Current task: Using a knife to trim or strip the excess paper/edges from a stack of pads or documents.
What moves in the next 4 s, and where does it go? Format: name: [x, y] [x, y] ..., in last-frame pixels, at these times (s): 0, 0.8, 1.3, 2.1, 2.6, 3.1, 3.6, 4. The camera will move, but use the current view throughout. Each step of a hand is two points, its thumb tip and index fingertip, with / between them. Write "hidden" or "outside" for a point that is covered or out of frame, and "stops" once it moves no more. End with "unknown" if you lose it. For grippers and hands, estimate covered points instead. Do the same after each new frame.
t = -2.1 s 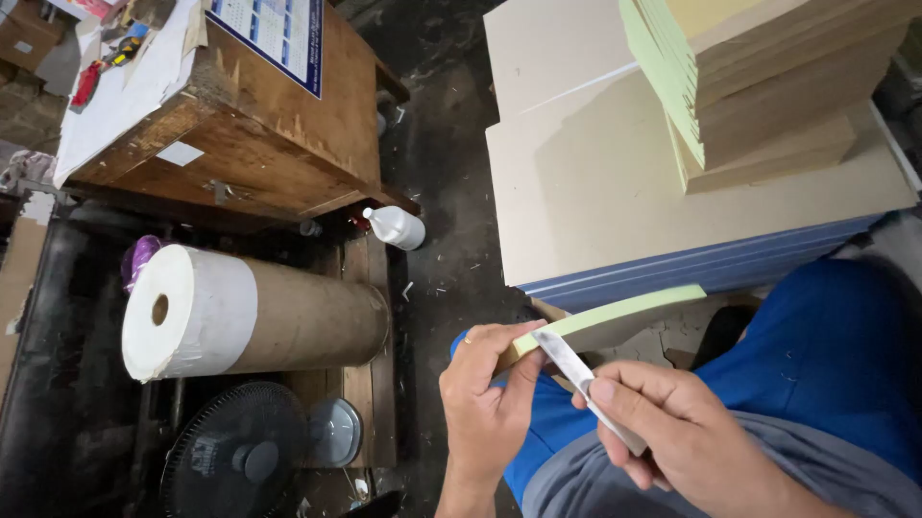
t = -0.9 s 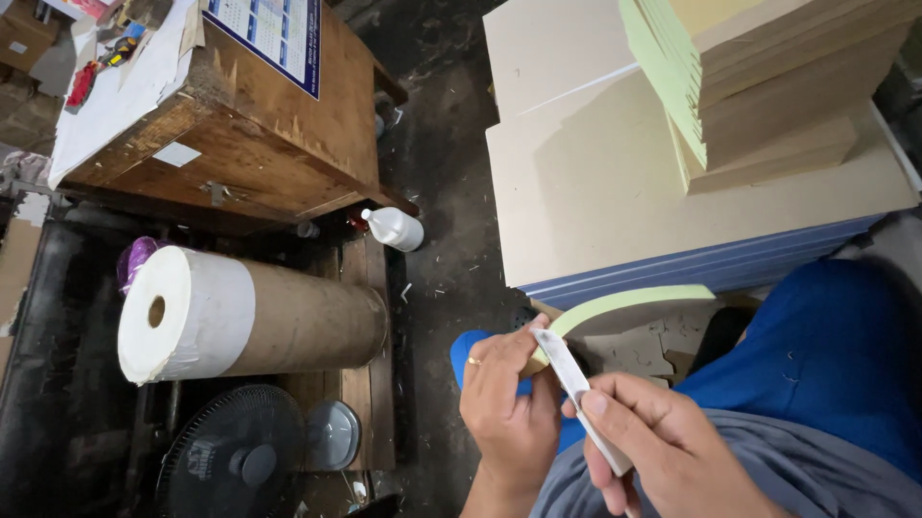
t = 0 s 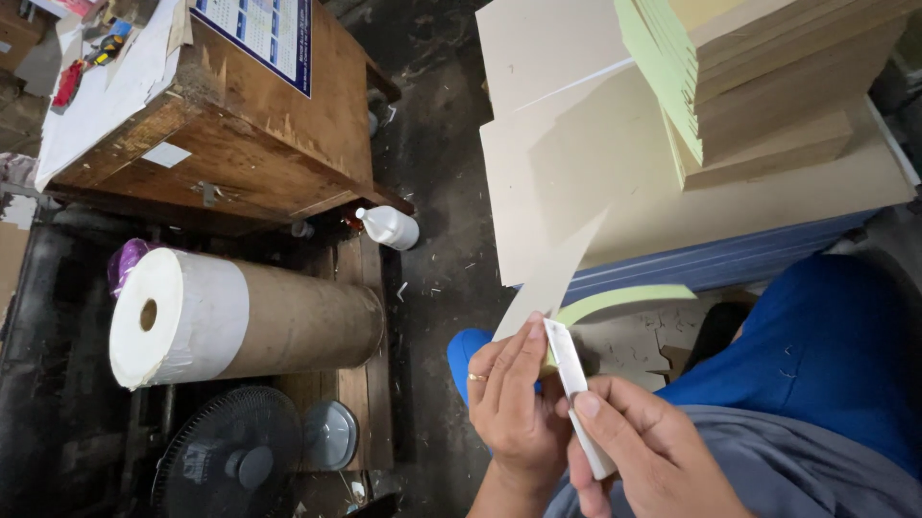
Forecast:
knife with a flat steel blade: [575, 386] [597, 353] [584, 354] [585, 347] [571, 364] [773, 322] [885, 393] hidden
brown paper pad with green spine: [608, 305] [627, 316] [632, 323] [631, 321] [660, 315] [615, 356] [672, 280] hidden
left hand: [564, 352]/[534, 326] [568, 352]/[548, 329] [566, 359]/[553, 337] [572, 360]/[560, 338] [569, 365]/[568, 337] [573, 354]/[558, 331] [534, 279]/[567, 283] unknown
right hand: [581, 393]/[566, 411] [612, 352]/[599, 382] [599, 352]/[581, 381] [606, 348]/[592, 378] [571, 376]/[566, 347] [731, 338]/[733, 373] [822, 392]/[822, 322] unknown

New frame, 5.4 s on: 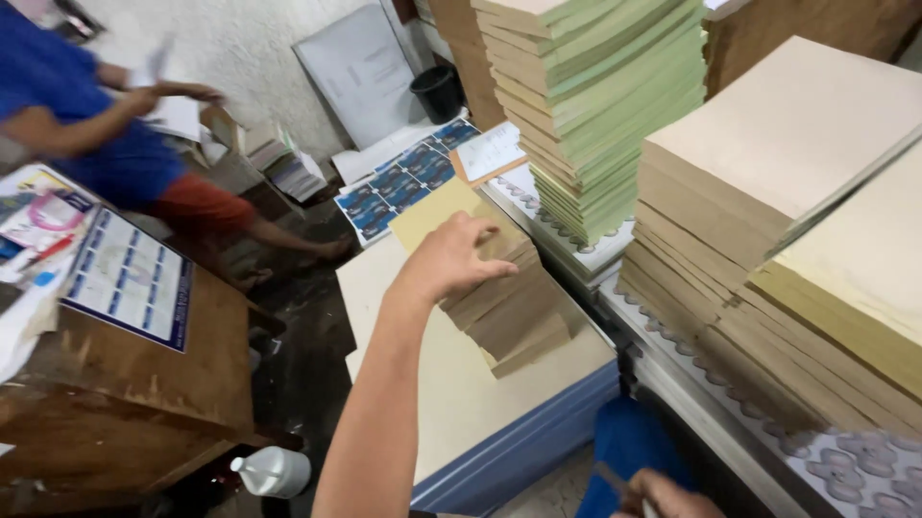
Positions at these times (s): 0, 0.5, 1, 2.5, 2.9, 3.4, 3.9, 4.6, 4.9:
knife with a flat steel blade: [617, 485] [595, 500] [582, 486] outside outside outside outside outside outside
yellow-covered paper pad with green spine: [432, 219] [433, 214] [430, 293] [500, 503] [441, 509] outside outside outside outside
left hand: [510, 272]/[491, 230] [479, 236]/[476, 222] [372, 340]/[367, 336] outside outside outside outside outside outside
right hand: [630, 511]/[628, 501] [596, 509]/[602, 515] [603, 511]/[589, 483] outside outside/[513, 506] outside [497, 506]/[463, 479] outside/[456, 481] outside

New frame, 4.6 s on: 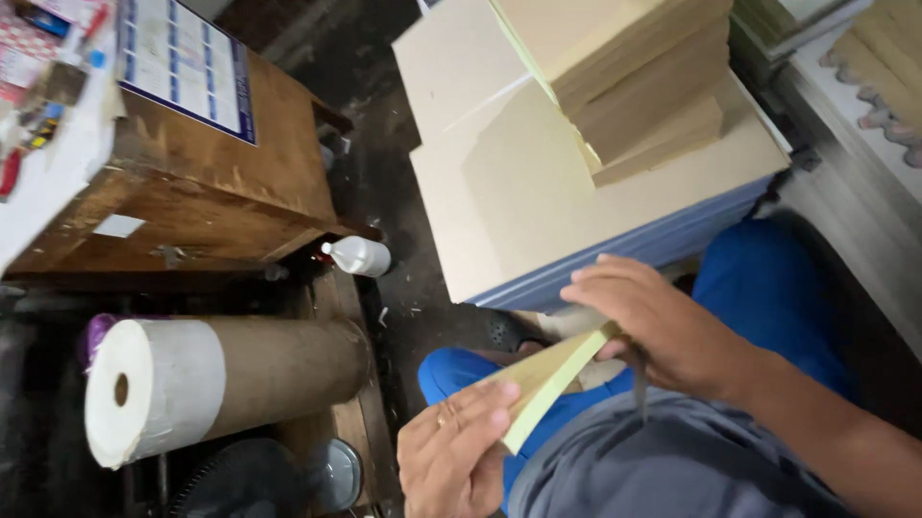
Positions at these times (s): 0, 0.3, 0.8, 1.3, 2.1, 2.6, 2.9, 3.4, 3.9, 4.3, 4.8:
knife with a flat steel blade: [638, 381] [684, 365] [649, 436] [663, 430] [682, 429] [671, 346] [665, 306] [658, 251] [554, 252] [554, 304] [554, 372]
yellow-covered paper pad with green spine: [545, 381] [561, 401] [547, 413] [542, 421] [561, 448] [568, 420] [583, 328] [586, 350] [595, 361] [520, 343] [497, 330]
left hand: [493, 411]/[490, 400] [496, 428]/[496, 422] [449, 414]/[440, 385] [449, 424]/[451, 399] outside/[484, 507] [544, 496]/[553, 456] [592, 398]/[570, 356] [561, 351]/[556, 299] [508, 317]/[497, 254] [478, 355]/[469, 330] [461, 366]/[455, 351]
right hand: [595, 357]/[571, 290] [639, 379]/[597, 357] [645, 433]/[596, 424] [623, 440]/[594, 425] [645, 428]/[632, 419] [660, 435]/[618, 378] [626, 380]/[608, 358] [623, 263]/[599, 257] [535, 279]/[518, 290] [599, 254]/[619, 241] [575, 383]/[560, 383]

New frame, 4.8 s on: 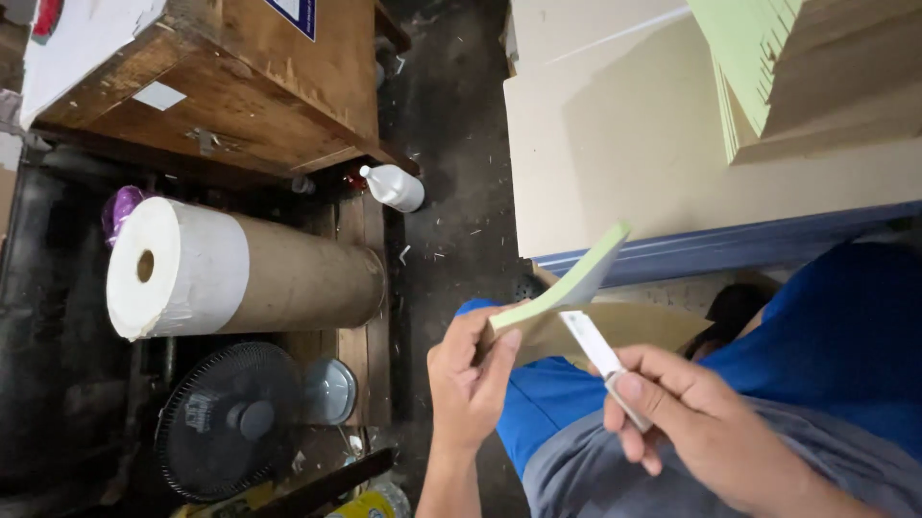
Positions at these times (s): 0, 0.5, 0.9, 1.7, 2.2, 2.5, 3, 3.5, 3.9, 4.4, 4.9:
knife with a flat steel blade: [605, 364] [597, 368] [591, 358] [572, 371] [575, 384] [589, 384] [578, 389] [583, 390] [583, 390] [565, 370] [590, 361]
yellow-covered paper pad with green spine: [565, 305] [616, 328] [641, 335] [628, 334] [628, 335] [628, 335] [619, 321] [622, 314] [610, 308] [611, 305] [600, 300]
left hand: [513, 333]/[510, 315] [544, 358]/[539, 333] [566, 369]/[560, 342] [557, 365]/[554, 343] [552, 369]/[555, 345] [552, 361]/[549, 333] [547, 362]/[546, 331] [549, 363]/[551, 335] [543, 355]/[540, 328] [557, 358]/[547, 332] [563, 362]/[553, 328]
right hand: [629, 383]/[607, 377] [623, 378]/[602, 393] [614, 362]/[586, 385] [602, 378]/[576, 398] [606, 397]/[580, 411] [615, 396]/[586, 412] [604, 404]/[576, 414] [604, 401]/[582, 417] [609, 405]/[582, 420] [585, 381]/[553, 379] [571, 398]/[586, 341]

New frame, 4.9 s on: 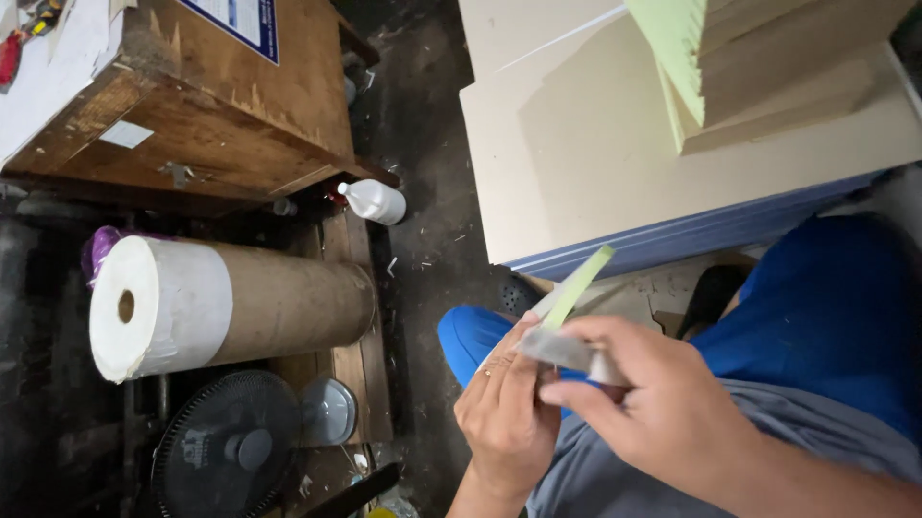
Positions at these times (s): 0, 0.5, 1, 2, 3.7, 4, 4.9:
knife with a flat steel blade: [573, 355] [684, 306] [753, 299] hidden [751, 307] [845, 276] [631, 369]
yellow-covered paper pad with green spine: [573, 295] [598, 320] [603, 344] hidden hidden hidden hidden
tan paper pad with green spine: hidden hidden outside outside outside [739, 102] [628, 285]
left hand: [545, 360]/[530, 327] [554, 360]/[539, 328] [523, 339]/[519, 305] unknown
right hand: [558, 394]/[568, 336] [647, 309]/[636, 316] [736, 311]/[725, 280] unknown

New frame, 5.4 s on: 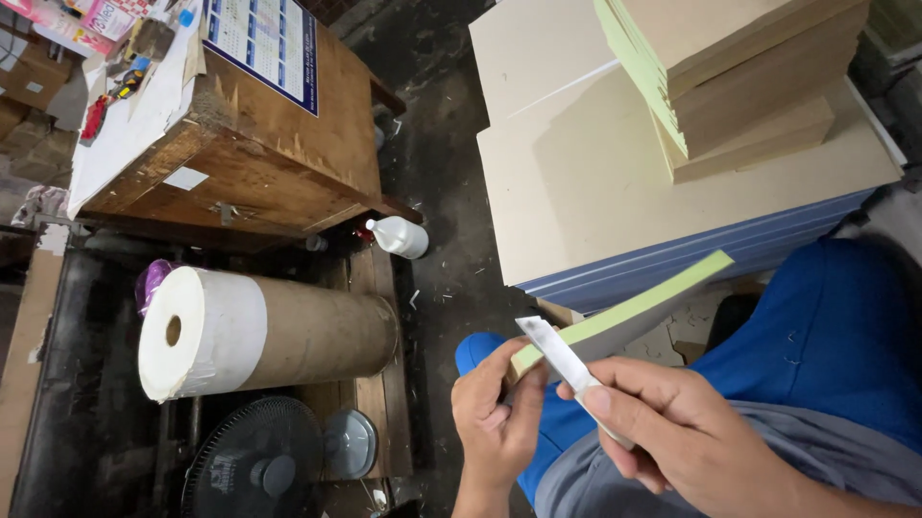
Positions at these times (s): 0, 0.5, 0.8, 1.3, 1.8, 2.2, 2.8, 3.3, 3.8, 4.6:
knife with a flat steel blade: [572, 374] [569, 373] [605, 374] [592, 355] [587, 370] [586, 367] [607, 371] [599, 387] [581, 372] [588, 338]
tan paper pad with green spine: [627, 317] [632, 322] [652, 318] [628, 310] [631, 315] [648, 326] [627, 306] [582, 284] [603, 289] [605, 297]
left hand: [539, 369]/[533, 342] [555, 381]/[559, 342] [556, 374]/[552, 335] [551, 364]/[542, 333] [554, 370]/[556, 331] [557, 368]/[565, 325] [557, 353]/[554, 319] [541, 342]/[531, 313] [563, 353]/[543, 318] [562, 359]/[555, 321]
right hand: [600, 392]/[569, 397] [599, 395]/[569, 396] [623, 398]/[594, 398] [619, 366]/[589, 379] [617, 380]/[594, 399] [618, 375]/[595, 395] [640, 379]/[620, 398] [619, 402]/[603, 412] [603, 393]/[580, 404] [586, 347]/[593, 325]

